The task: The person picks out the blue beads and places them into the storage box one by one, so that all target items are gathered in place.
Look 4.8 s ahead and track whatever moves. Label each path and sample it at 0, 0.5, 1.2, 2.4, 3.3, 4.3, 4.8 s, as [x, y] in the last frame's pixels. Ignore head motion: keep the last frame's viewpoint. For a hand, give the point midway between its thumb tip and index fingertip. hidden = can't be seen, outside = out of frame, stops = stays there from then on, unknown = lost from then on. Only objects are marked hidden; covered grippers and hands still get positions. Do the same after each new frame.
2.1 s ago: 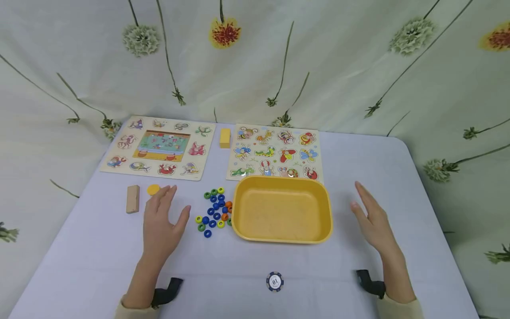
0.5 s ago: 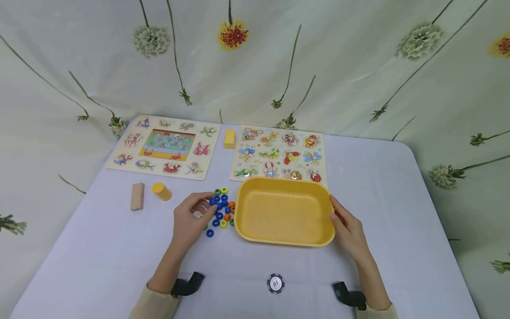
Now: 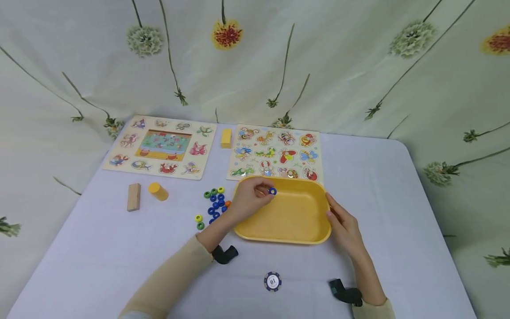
blue bead: [273, 191] [296, 210] stops
blue bead: [211, 211] [211, 211] [211, 211] [208, 205] [288, 206] stops
left hand: [264, 192] [286, 210] [243, 201] [203, 204] [280, 208] [214, 194] [199, 203]

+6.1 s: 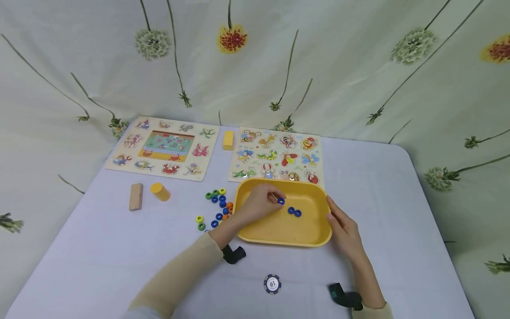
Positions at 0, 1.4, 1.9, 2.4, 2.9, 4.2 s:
blue bead: hidden hidden [214, 199] [212, 196] [272, 201] [281, 206]
left hand: [273, 203] [208, 192] [205, 197] [206, 195] [264, 201] [226, 195]

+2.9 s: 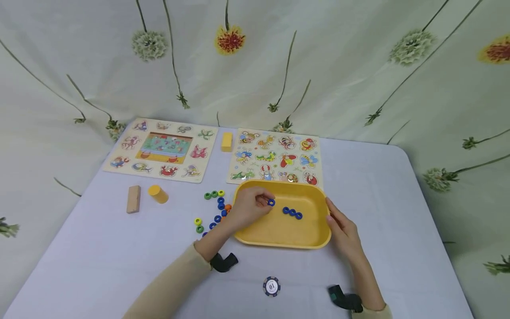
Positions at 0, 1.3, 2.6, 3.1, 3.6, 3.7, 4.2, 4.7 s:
blue bead: [221, 206] hidden [222, 196] [284, 215] stops
left hand: [262, 203] [224, 197] [216, 196] [275, 215] [278, 213] [277, 213] [248, 199] [206, 193]

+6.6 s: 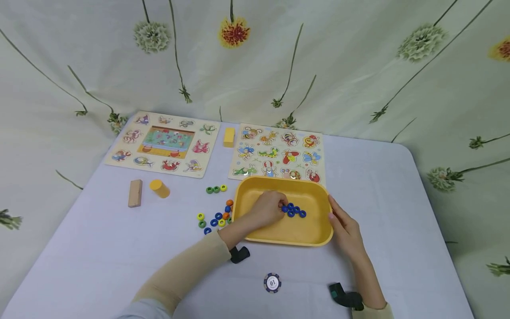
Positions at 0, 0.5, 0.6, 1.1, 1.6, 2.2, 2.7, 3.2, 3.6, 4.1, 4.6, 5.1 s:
blue bead: [228, 209] [228, 209] [228, 209] [228, 209] [228, 208] [260, 195] [276, 201] [279, 205] stops
blue bead: [218, 215] [218, 215] [218, 215] [218, 215] [218, 215] [218, 215] [218, 215] [218, 215] [218, 215] [218, 215] [218, 215] [227, 200]
left hand: [274, 209] [243, 205] [228, 202] [216, 202] [219, 207] [251, 197] [267, 202] [267, 206] [248, 206] [202, 202] [213, 213] [221, 200]

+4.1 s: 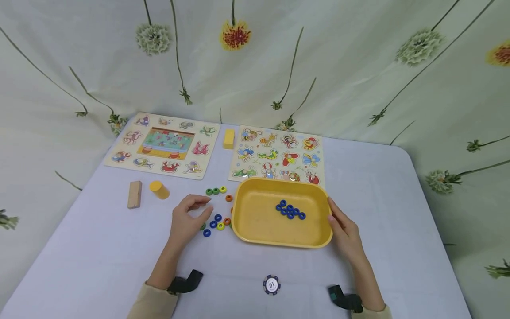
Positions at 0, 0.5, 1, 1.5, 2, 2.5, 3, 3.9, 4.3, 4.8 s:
blue bead: [218, 217] [217, 216] [227, 201] [271, 201] [274, 207] stops
blue bead: [213, 224] [213, 224] [213, 224] [213, 224] [213, 224] [213, 224] [213, 224] [210, 210] [251, 195] [275, 210]
left hand: [202, 203] [213, 215] [221, 201] [263, 202] [264, 207] [249, 208] [195, 208] [203, 209] [243, 197] [267, 212]

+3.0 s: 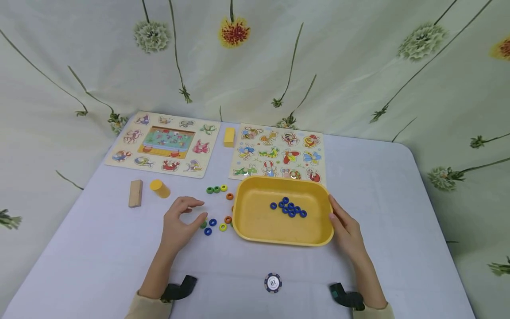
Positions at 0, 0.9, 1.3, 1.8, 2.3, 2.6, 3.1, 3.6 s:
blue bead: [213, 222] [210, 208] [252, 194] [276, 209] stops
left hand: [196, 207] [204, 208] [243, 196] [268, 210] [268, 207] [246, 214] [182, 224] [197, 232]

